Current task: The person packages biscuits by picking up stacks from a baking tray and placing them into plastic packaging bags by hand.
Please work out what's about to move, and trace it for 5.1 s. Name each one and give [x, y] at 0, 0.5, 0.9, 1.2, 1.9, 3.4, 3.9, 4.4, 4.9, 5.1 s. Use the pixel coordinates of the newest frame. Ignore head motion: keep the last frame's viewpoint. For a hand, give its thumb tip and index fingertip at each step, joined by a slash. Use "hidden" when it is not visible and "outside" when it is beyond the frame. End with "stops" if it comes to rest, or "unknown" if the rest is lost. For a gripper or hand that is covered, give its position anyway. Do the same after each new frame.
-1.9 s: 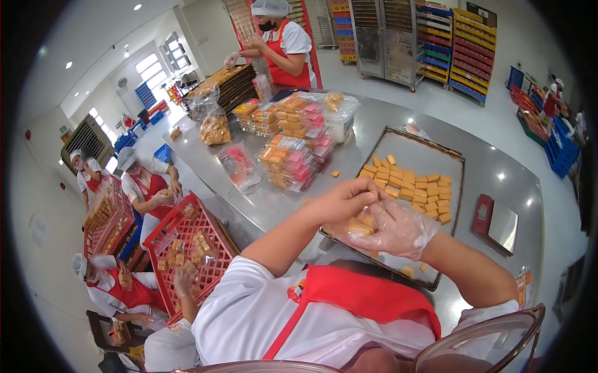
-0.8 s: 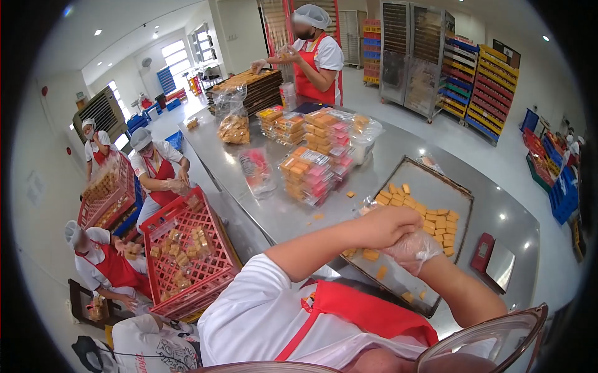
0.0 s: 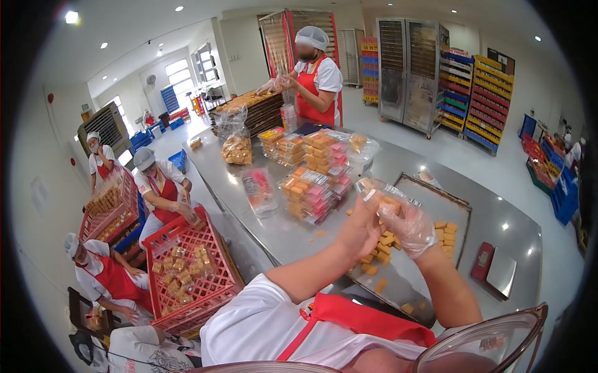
clear biscuit bag with red and yellow label: [388, 200] [404, 207] [401, 210] [397, 227] [390, 286] [314, 223] [307, 216] [312, 215] stops
first stack of golden biscuits: [390, 203] [401, 195] [395, 194] [387, 221] [368, 283] [312, 232] [307, 227] [310, 228] stops
left hand: [374, 197]/[381, 185] [398, 215]/[408, 204] [397, 222]/[410, 204] [394, 246]/[408, 231] [366, 292]/[377, 284] [296, 219]/[308, 216] [293, 218]/[307, 214] [299, 218]/[308, 212] stops
right hand: [385, 212]/[381, 204] [396, 239]/[403, 221] [392, 241]/[404, 214] [388, 237]/[394, 211] [377, 294]/[374, 278] [406, 262]/[401, 254] [394, 269]/[393, 264] [376, 250]/[374, 244] [401, 270]/[399, 266] [400, 272]/[399, 268]

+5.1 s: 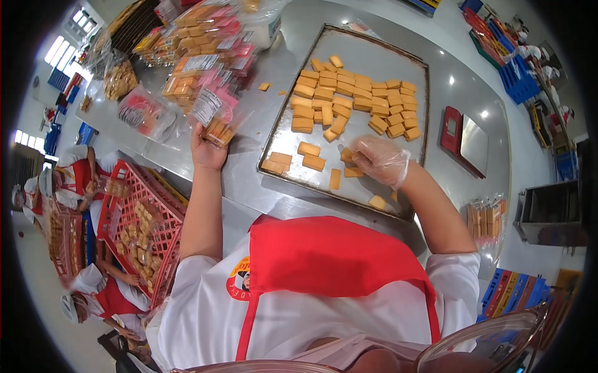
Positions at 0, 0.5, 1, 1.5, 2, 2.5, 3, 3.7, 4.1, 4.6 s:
clear biscuit bag with red and yellow label: [216, 117] [228, 113] [226, 114] [228, 114] [304, 113] [332, 173] [349, 189] [335, 169] [328, 170] [332, 166]
first stack of golden biscuits: [220, 132] [226, 134] [225, 137] [226, 136] [261, 118] [299, 163] [315, 187] hidden hidden hidden
second stack of golden biscuits: [349, 156] [347, 150] [357, 147] [367, 143] [368, 115] [355, 156] [342, 193] [306, 152] [298, 155] [296, 155]
left hand: [198, 126]/[209, 113] [210, 123]/[215, 113] [209, 124]/[216, 115] [208, 126]/[217, 114] [275, 119]/[269, 101] [305, 176]/[309, 151] [332, 199]/[334, 175] [316, 164]/[306, 138] [320, 179]/[297, 123] [325, 185]/[301, 125]
right hand: [358, 160]/[355, 155] [354, 159]/[355, 150] [356, 156]/[363, 140] [362, 151]/[371, 137] [363, 137]/[369, 110] [362, 193]/[349, 175] [356, 191]/[346, 181] [341, 200]/[331, 162] [336, 212]/[327, 174] [359, 203]/[340, 179]

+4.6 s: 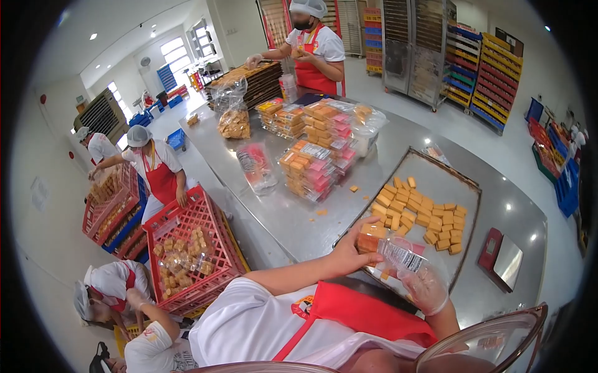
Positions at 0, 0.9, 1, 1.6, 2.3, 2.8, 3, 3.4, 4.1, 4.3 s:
clear biscuit bag with red and yellow label: [391, 252] [294, 204] [288, 206] [289, 209] [288, 206] stops
third stack of golden biscuits: hidden hidden hidden [401, 250] [408, 261] [407, 258] [407, 254] [419, 269] [399, 269] [409, 237]
left hand: [382, 265]/[379, 222] [301, 206]/[310, 200] [301, 207]/[311, 197] [294, 203]/[308, 197] stops
right hand: [402, 276]/[394, 260] [446, 237]/[447, 232] [433, 238]/[433, 235] [408, 253]/[407, 251] [409, 228]/[412, 226] [420, 254]/[418, 250] [410, 257]/[414, 250] [417, 275]/[425, 262] [398, 274]/[404, 259] [405, 243]/[416, 231]

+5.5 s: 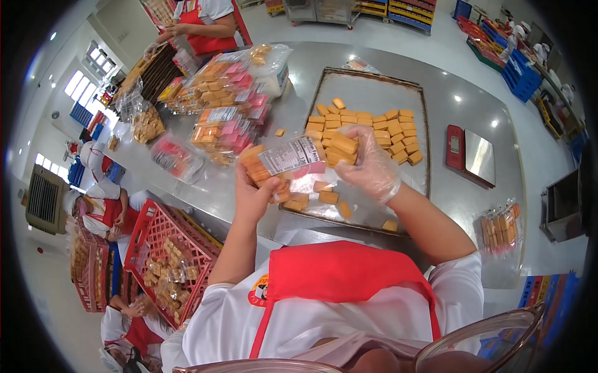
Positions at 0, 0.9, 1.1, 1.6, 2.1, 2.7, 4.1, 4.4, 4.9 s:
clear biscuit bag with red and yellow label: [285, 159] [307, 175] [321, 189] [319, 168] [304, 163] [230, 181] [238, 182] stops
third stack of golden biscuits: [342, 149] [350, 178] [334, 179] [315, 134] [295, 126] hidden hidden hidden hidden
fourth stack of golden biscuits: hidden hidden hidden hidden hidden [324, 192] [326, 207] [332, 209] [320, 185]
left hand: [278, 177]/[254, 149] [288, 191]/[264, 155] [303, 198]/[298, 177] [284, 155]/[308, 146] [273, 159]/[297, 143] [219, 188]/[224, 172] [222, 186]/[228, 171] stops
right hand: [341, 167]/[347, 136] [351, 197]/[349, 168] [349, 203]/[340, 177] [342, 216]/[320, 207] [310, 194]/[307, 154] [336, 208]/[333, 200] [329, 209]/[327, 203] [340, 215]/[337, 207] [327, 193]/[324, 186]

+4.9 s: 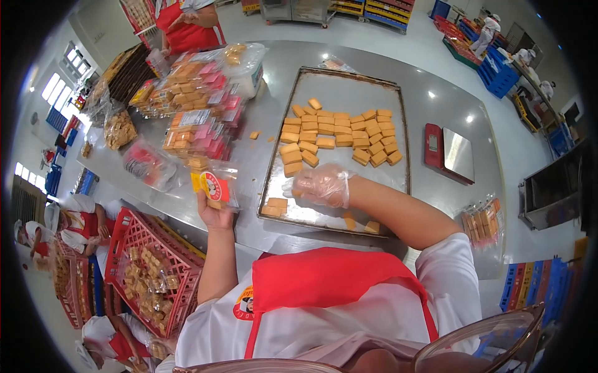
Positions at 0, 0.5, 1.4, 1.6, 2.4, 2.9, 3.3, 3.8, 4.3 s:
clear biscuit bag with red and yellow label: [215, 186] [206, 186] [206, 183] [211, 168] [247, 166] [266, 151] [273, 154] [296, 172] [264, 207]
fourth stack of golden biscuits: [299, 189] [370, 153] [494, 89] [419, 100] [306, 166] [311, 132] [291, 123] [295, 138] hidden
left hand: [200, 193]/[206, 176] [196, 194]/[202, 176] [195, 194]/[197, 177] [194, 180]/[200, 159] [221, 186]/[231, 149] [250, 176]/[248, 144] [260, 178]/[260, 146] [261, 202]/[275, 150] [237, 216]/[242, 182]
right hand: [306, 198]/[303, 190] [290, 176]/[289, 168] [497, 85]/[495, 78] [422, 114]/[427, 87] [320, 183]/[307, 151] [319, 166]/[313, 126] [330, 152]/[325, 118] [330, 183]/[323, 142] [497, 53]/[497, 43]

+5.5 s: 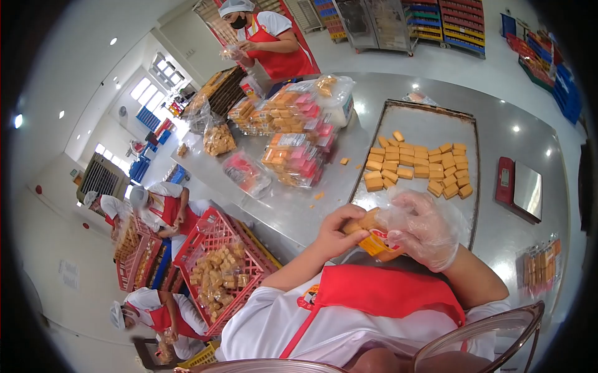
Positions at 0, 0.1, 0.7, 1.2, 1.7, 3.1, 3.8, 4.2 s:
clear biscuit bag with red and yellow label: [378, 235] [378, 242] [351, 242] [305, 221] [349, 215] [380, 240] [385, 244] [391, 250]
fifth stack of golden biscuits: hidden hidden [417, 232] [413, 234] [418, 241] [383, 229] [385, 229] hidden
left hand: [365, 236]/[362, 217] [364, 244]/[365, 225] [326, 246]/[326, 230] [276, 227]/[266, 208] [329, 219]/[330, 200] [366, 245]/[370, 219] [372, 238]/[375, 227] [382, 250]/[383, 232]
right hand: [393, 236]/[389, 218] [393, 242]/[389, 226] [431, 200]/[430, 195] [418, 234]/[417, 233] [418, 247]/[422, 237] [407, 228]/[398, 222] [407, 227]/[398, 221] [401, 237]/[392, 231]

